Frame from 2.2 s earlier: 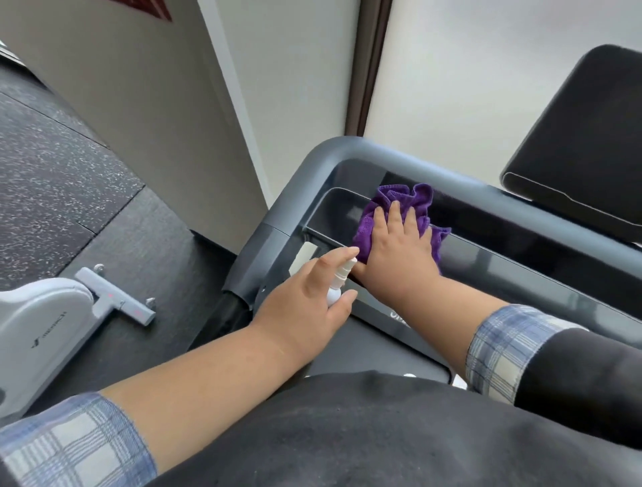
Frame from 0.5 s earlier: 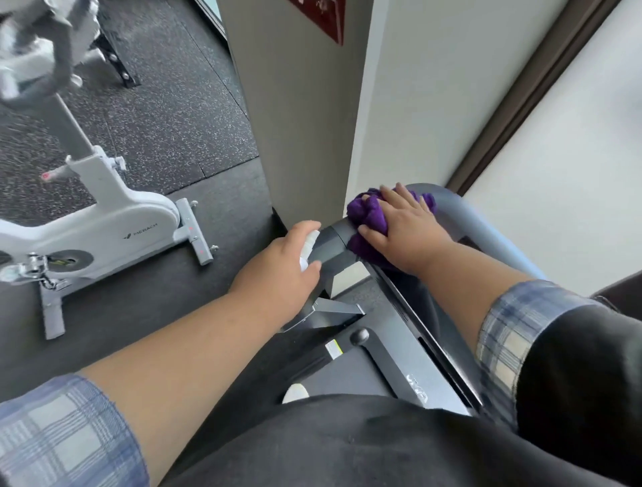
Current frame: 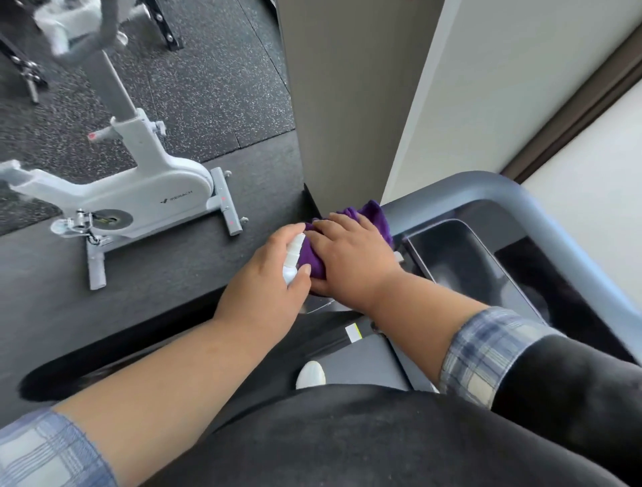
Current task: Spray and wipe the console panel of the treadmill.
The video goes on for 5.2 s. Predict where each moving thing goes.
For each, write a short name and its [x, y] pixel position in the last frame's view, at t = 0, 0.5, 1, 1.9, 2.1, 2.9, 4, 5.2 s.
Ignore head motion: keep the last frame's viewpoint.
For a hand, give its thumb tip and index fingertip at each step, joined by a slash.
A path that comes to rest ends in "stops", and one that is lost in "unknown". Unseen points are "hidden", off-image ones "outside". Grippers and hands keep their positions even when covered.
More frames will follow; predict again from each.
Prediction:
purple cloth: [339, 233] [393, 214] [400, 205] [544, 228] [501, 198] [459, 188] [479, 241] [468, 279]
small white spray bottle: [291, 267] [329, 269] [398, 269] [439, 274] [437, 273] [409, 274] [426, 229] [406, 201]
left hand: [306, 266]/[301, 226] [347, 272]/[348, 230] [412, 278]/[425, 232] [451, 287]/[470, 241] [450, 286]/[467, 242] [426, 283]/[439, 242] [441, 237]/[460, 193] [404, 207]/[414, 182]
right hand: [306, 277]/[307, 234] [366, 226]/[375, 203] [389, 238]/[387, 192] [493, 231]/[551, 199] [460, 205]/[504, 165] [444, 229]/[443, 165] [442, 277]/[466, 234] [422, 314]/[453, 270]

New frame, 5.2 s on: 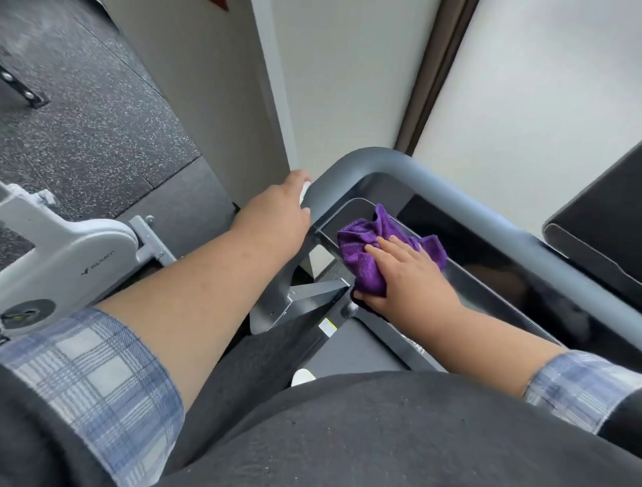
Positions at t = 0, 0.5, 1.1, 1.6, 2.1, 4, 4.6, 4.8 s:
purple cloth: [381, 249] [379, 249] [379, 247] [385, 243] [410, 173] [236, 256] [233, 262] [271, 218]
small white spray bottle: [303, 198] [267, 231] [352, 177] [348, 188] [314, 260] [245, 338] [251, 315] [256, 302]
left hand: [303, 204]/[303, 179] [273, 242]/[270, 211] [342, 185]/[350, 159] [352, 198]/[352, 168] [332, 263]/[325, 222] [267, 327]/[252, 279] [273, 310]/[264, 261] [279, 300]/[273, 253]
right hand: [353, 296]/[368, 245] [353, 296]/[369, 245] [353, 295]/[368, 246] [368, 268]/[380, 234] [385, 198]/[415, 158] [216, 299]/[222, 263] [234, 288]/[214, 267] [251, 241]/[267, 215]

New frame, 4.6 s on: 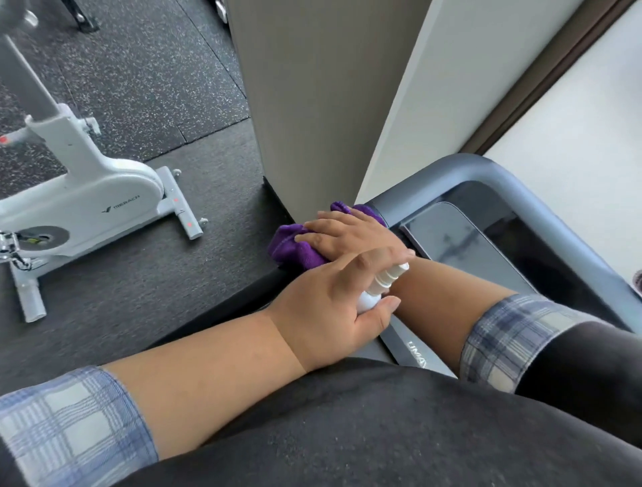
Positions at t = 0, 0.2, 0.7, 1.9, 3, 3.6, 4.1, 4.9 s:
purple cloth: [319, 236] [370, 201] [512, 186] [535, 217] outside outside outside outside
small white spray bottle: [372, 295] [373, 283] [452, 287] [442, 288] outside outside outside outside
left hand: [395, 295]/[401, 244] [397, 287]/[404, 238] [468, 301]/[492, 256] [458, 308]/[484, 263] outside outside outside outside
right hand: [316, 262]/[297, 236] [351, 219]/[360, 197] [488, 205]/[518, 174] [504, 233]/[542, 203] [598, 438]/[639, 404] outside outside outside

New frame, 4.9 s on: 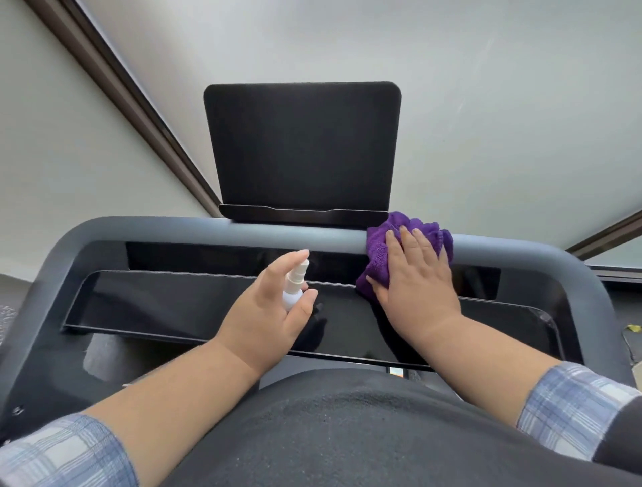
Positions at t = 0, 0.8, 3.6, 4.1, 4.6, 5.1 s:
purple cloth: [401, 248] [344, 258] [88, 253] [209, 245] [347, 255] [481, 301]
small white spray bottle: [293, 291] [170, 294] [42, 325] [152, 303] [294, 292] [477, 266]
left hand: [311, 295]/[304, 255] [189, 297]/[187, 257] [65, 324]/[58, 282] [171, 314]/[180, 271] [308, 314]/[330, 275] [483, 273]/[508, 244]
right hand: [369, 272]/[394, 231] [307, 272]/[348, 239] [91, 285]/[73, 246] [199, 287]/[201, 259] [340, 308]/[347, 276] [465, 328]/[476, 308]

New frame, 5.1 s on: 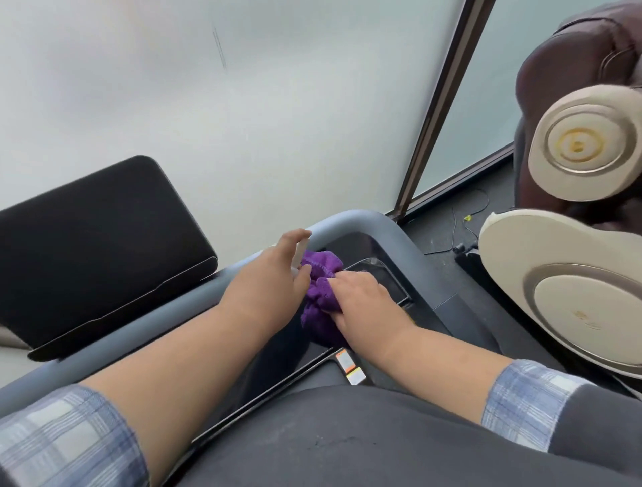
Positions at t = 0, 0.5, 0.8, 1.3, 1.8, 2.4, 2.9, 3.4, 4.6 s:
purple cloth: [323, 281] [339, 315] [334, 321] [327, 300] [324, 294] [371, 274] [410, 260] [387, 238] [266, 263]
small white spray bottle: [297, 260] [309, 246] [316, 238] [325, 227] [269, 258] [306, 267] [335, 298] [304, 322] [261, 337]
left hand: [304, 262]/[305, 232] [386, 248]/[403, 224] [383, 245]/[395, 226] [321, 235]/[326, 216] [270, 265]/[271, 242] [317, 268]/[312, 237] [352, 304]/[350, 264] [319, 325]/[315, 283] [278, 334]/[266, 294]
right hand: [323, 309]/[325, 288] [318, 341]/[321, 289] [321, 338]/[322, 285] [321, 333]/[321, 287] [319, 336]/[318, 285] [373, 284]/[367, 268] [389, 279]/[422, 235] [380, 250]/[393, 221] [263, 290]/[243, 251]

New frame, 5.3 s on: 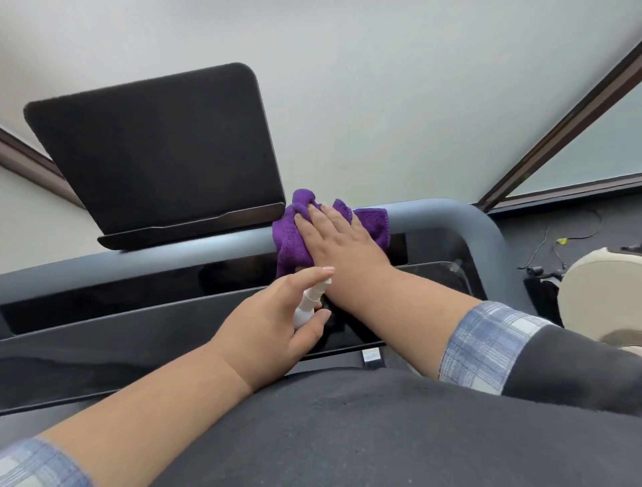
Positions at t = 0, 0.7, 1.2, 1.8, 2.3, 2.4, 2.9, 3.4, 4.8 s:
purple cloth: [323, 231] [459, 229] [467, 252] [502, 313] [476, 277] [477, 281] [455, 276] [419, 283] [515, 329]
small white spray bottle: [305, 309] [410, 305] [420, 307] [430, 314] [406, 323] [399, 323] [400, 330] [353, 332] [393, 351]
left hand: [324, 317]/[328, 270] [419, 319]/[448, 272] [425, 322]/[456, 281] [441, 330]/[464, 288] [418, 338]/[439, 296] [413, 337]/[432, 293] [409, 340]/[438, 303] [366, 346]/[390, 308] [401, 373]/[437, 345]
right hand: [310, 258]/[301, 209] [431, 261]/[451, 213] [432, 281]/[450, 241] [463, 352]/[508, 297] [447, 315]/[461, 278] [445, 319]/[463, 280] [413, 306]/[431, 266] [374, 304]/[391, 270] [479, 329]/[550, 302]

